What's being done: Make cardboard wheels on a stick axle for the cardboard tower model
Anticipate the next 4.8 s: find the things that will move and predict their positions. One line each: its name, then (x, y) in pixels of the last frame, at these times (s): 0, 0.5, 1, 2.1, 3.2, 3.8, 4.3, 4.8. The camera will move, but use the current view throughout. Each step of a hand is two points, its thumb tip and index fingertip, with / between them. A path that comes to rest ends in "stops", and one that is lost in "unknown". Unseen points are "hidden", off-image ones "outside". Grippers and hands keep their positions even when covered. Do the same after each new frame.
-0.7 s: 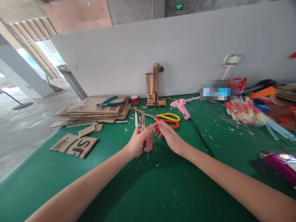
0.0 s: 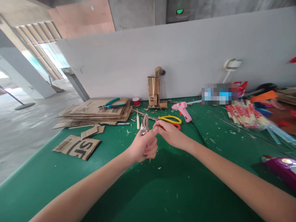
metal hole punch pliers: (144, 130) (160, 154) (158, 144) (148, 132) (146, 130) (144, 126) (131, 124) (118, 133)
round cardboard wheel: (146, 120) (159, 137) (160, 129) (152, 124) (151, 123) (153, 120) (164, 106) (160, 105)
left hand: (160, 128)/(149, 145) (162, 171)/(144, 195) (177, 149)/(160, 167) (168, 136)/(152, 147) (158, 134)/(150, 143) (154, 131)/(147, 139) (136, 127)/(130, 128) (151, 125)/(150, 123)
right hand: (154, 127)/(152, 130) (129, 125)/(128, 125) (131, 123)/(131, 120) (135, 118)/(135, 120) (153, 129)/(149, 118) (152, 128)/(150, 117) (164, 115)/(162, 101) (163, 105)/(162, 103)

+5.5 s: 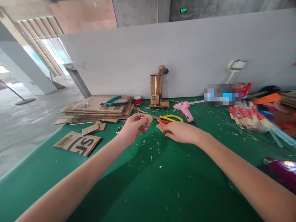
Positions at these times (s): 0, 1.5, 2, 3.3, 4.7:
round cardboard wheel: (148, 118) (153, 125) (153, 126) (154, 128) (154, 125)
left hand: (147, 118)/(146, 117) (153, 129)/(156, 127) (152, 130)/(155, 129) (153, 133)/(157, 129) (152, 130)/(156, 125)

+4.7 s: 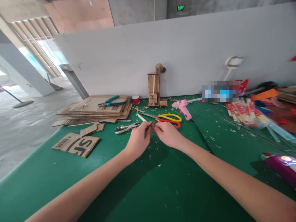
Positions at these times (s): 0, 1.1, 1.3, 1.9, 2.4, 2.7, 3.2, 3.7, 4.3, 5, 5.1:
round cardboard wheel: (151, 125) (151, 122) (151, 123) (153, 125) (153, 124) (153, 124) (153, 123) (150, 124) (151, 130) (157, 128) (156, 129)
left hand: (150, 129)/(154, 125) (148, 127)/(152, 123) (148, 128)/(153, 124) (150, 130)/(155, 125) (151, 130)/(155, 126) (150, 129)/(155, 124) (149, 124)/(153, 124) (152, 129)/(155, 123) (159, 135)/(159, 131) (158, 133)/(160, 133) (158, 134)/(159, 134)
right hand: (155, 128)/(156, 135) (154, 126)/(157, 132) (154, 125)/(156, 131) (157, 129)/(156, 132) (155, 126)/(157, 131) (154, 126)/(156, 128) (152, 127)/(154, 127) (154, 130)/(151, 124) (156, 131)/(157, 126) (156, 134)/(157, 130) (156, 136)/(158, 132)

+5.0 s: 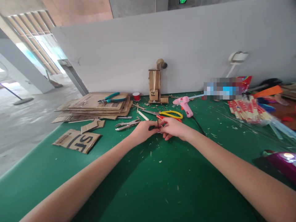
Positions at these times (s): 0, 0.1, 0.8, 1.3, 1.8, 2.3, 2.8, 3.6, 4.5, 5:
round cardboard wheel: (158, 125) (157, 126) (151, 118) (149, 118) (126, 103) (145, 120) (152, 123) (152, 120) (142, 116) (145, 116)
thin wooden axle stick: hidden hidden hidden (146, 113) (157, 110) (157, 121) hidden hidden (151, 120) (151, 120)
left hand: (159, 130)/(161, 130) (159, 131)/(160, 131) (158, 121)/(156, 116) (156, 116)/(149, 108) (126, 100)/(128, 102) (151, 122)/(150, 121) (157, 128)/(155, 123) (153, 124)/(155, 119) (145, 117)/(144, 115) (146, 119)/(145, 116)
right hand: (157, 131)/(158, 126) (157, 133)/(159, 128) (156, 125)/(158, 126) (158, 119)/(163, 126) (169, 113)/(176, 120) (161, 122)/(164, 125) (156, 121)/(158, 122) (156, 123)/(157, 121) (159, 121)/(158, 125) (158, 124)/(157, 126)

